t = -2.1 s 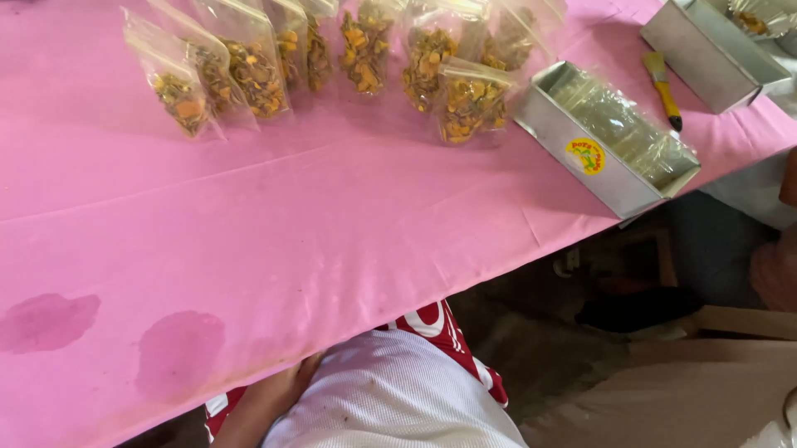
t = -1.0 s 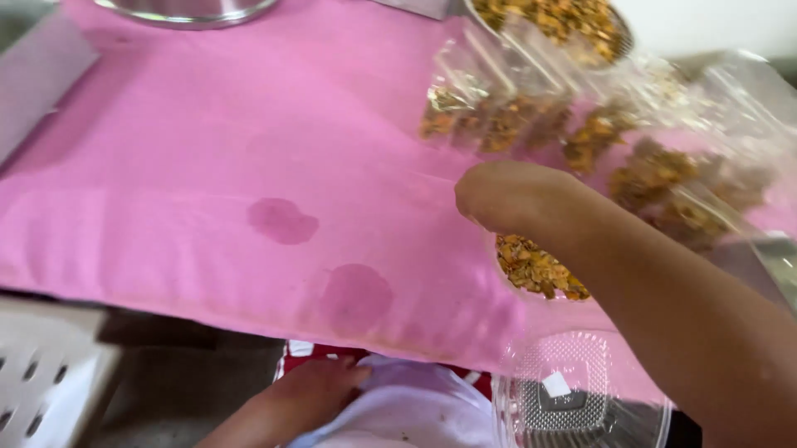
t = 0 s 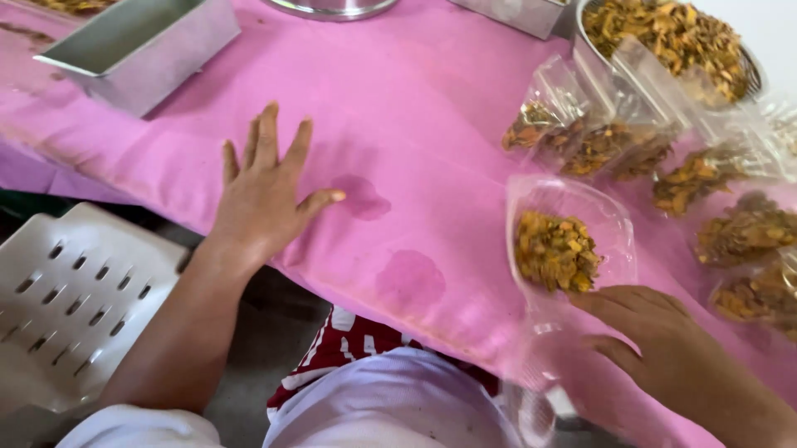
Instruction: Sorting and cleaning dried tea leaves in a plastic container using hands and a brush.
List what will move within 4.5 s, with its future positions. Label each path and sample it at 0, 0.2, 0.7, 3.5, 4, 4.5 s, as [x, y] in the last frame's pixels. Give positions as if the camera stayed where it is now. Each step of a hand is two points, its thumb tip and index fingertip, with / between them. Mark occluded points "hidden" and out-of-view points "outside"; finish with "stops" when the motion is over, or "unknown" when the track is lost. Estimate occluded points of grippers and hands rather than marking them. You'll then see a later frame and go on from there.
clear plastic clamshell container with dried leaves: [558, 311] [586, 312] [591, 295] stops
left hand: [343, 193]/[310, 123] [360, 200]/[324, 121] [353, 192]/[332, 128] [508, 270]/[513, 264] [498, 282]/[504, 291] [523, 301]/[525, 303]
right hand: [588, 348]/[573, 302] [623, 314]/[590, 283] [634, 283]/[581, 254] unknown

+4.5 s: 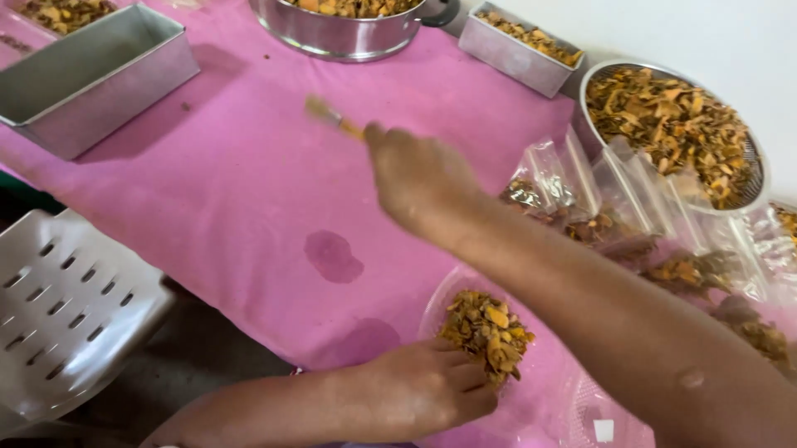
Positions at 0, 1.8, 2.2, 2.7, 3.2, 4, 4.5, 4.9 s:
yellow-handled brush: [359, 132] hidden [471, 276] outside [562, 407] outside outside [618, 442]
broad jagged orange leaf piece: hidden hidden hidden hidden hidden [503, 334] [484, 346] [495, 352]
left hand: [475, 394]/[476, 398] [498, 370]/[478, 405] [494, 343]/[486, 364] [467, 355]/[446, 377] [476, 320]/[466, 344] [491, 321]/[499, 316] [484, 338]/[499, 343] [490, 335]/[506, 332]

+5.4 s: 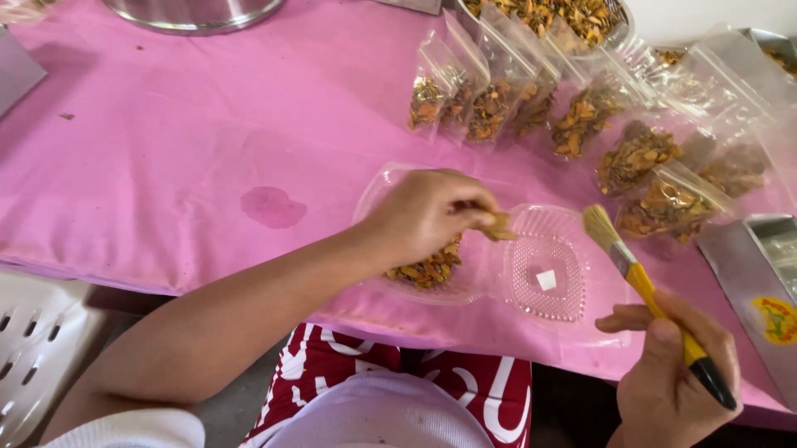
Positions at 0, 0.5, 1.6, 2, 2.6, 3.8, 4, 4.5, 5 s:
yellow-handled brush: [650, 296] [591, 299] [585, 294] [580, 291] [594, 312] [623, 323] [633, 330] [612, 328] [509, 289]
broad jagged orange leaf piece: [497, 227] [582, 294] stops
narrow yellow leaf piece: hidden hidden hidden [453, 220] [499, 228] [526, 259] stops
left hand: [493, 221]/[497, 222] [430, 220]/[431, 227] [423, 232]/[427, 220] [449, 219]/[458, 216] [491, 229]/[500, 217] [413, 240]/[412, 258] [414, 242]/[411, 257] [411, 229]/[446, 220] [430, 233]/[452, 178]
right hand: [666, 319]/[663, 296] [568, 333]/[582, 312] [575, 340]/[584, 309] [598, 339]/[592, 301] [633, 354]/[595, 320] [615, 349]/[624, 327] [626, 358]/[635, 334] [615, 367]/[615, 334] [522, 316]/[514, 290]

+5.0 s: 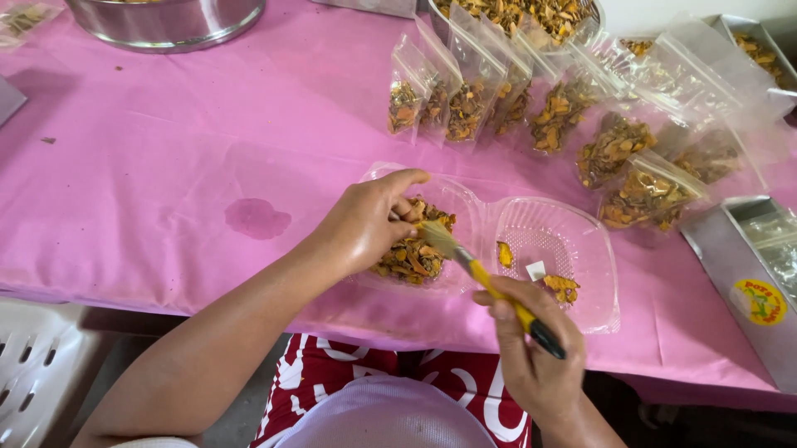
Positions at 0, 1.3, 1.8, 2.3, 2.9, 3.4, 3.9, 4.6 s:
yellow-handled brush: [487, 283] outside [785, 284] [732, 280] [529, 257] [715, 305] [702, 308] [512, 292]
oblong orange leaf piece: [412, 213] hidden hidden hidden [435, 220] [538, 252] [525, 250] [525, 250]
left hand: [410, 232]/[429, 177] [387, 202]/[413, 183] [396, 212]/[432, 192] [408, 209]/[436, 186] [421, 216]/[436, 196] [530, 236]/[527, 235] [413, 249]/[412, 260] [392, 235]/[400, 239]
right hand: [500, 309]/[492, 283] [773, 310]/outside unknown

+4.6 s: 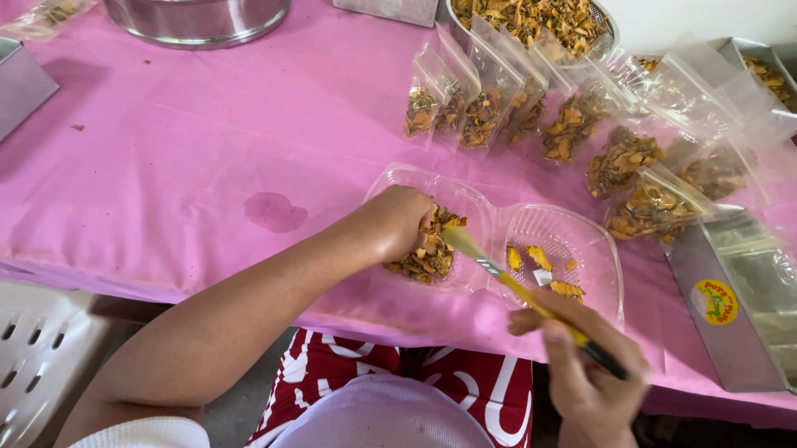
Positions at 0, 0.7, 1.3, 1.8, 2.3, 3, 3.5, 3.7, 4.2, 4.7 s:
yellow-handled brush: [524, 295] [504, 264] [660, 280] [720, 312] [664, 313] [634, 314] [539, 278] [508, 289] [520, 269] [517, 277]
brownish leaf piece: [446, 221] [429, 209] [456, 221] [536, 280] stops
left hand: [406, 236]/[414, 241] [422, 231]/[425, 228] [457, 226]/[452, 226] [513, 229]/[510, 250] [411, 221]/[422, 233] [405, 235]/[422, 245] [414, 232]/[454, 204] [427, 229]/[446, 190] stops
right hand: [550, 327]/[542, 294] [526, 284]/[513, 262] [708, 311]/[678, 282] [795, 364]/[756, 324] [722, 349]/[697, 327] [680, 347]/[657, 313] [569, 311]/[552, 280] [541, 297]/[522, 284] [540, 291]/[524, 271] [555, 278]/[531, 272]

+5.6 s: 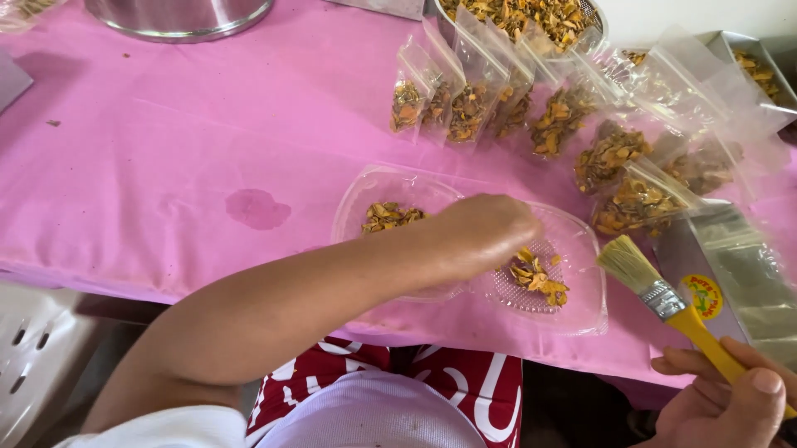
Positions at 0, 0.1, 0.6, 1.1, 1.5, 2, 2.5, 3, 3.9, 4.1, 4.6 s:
yellow-handled brush: [697, 333] [693, 335] [626, 324] [622, 327] [611, 326] [601, 327] [565, 313] [499, 285] [643, 305] [661, 320] [617, 317]
small yellow-orange leaf piece: hidden hidden hidden hidden hidden hidden [432, 230] [421, 227] [517, 240] [515, 246] [510, 260]
left hand: [511, 245]/[504, 247] [460, 238]/[458, 228] [412, 234]/[416, 254] [419, 233]/[427, 248] [416, 237]/[414, 242] [402, 233]/[414, 246] [420, 231]/[442, 214] [421, 233]/[433, 203] [505, 243]/[513, 234] [504, 256]/[515, 263] [407, 251]/[407, 263]
right hand: [768, 373]/[731, 343] [760, 373]/[725, 343] [680, 351]/[650, 332] [675, 356]/[646, 333] [663, 352]/[637, 330] [652, 356]/[626, 330] [614, 337]/[587, 314] [547, 304]/[525, 284] [686, 327]/[657, 311] [712, 344]/[674, 328] [663, 338]/[633, 327]

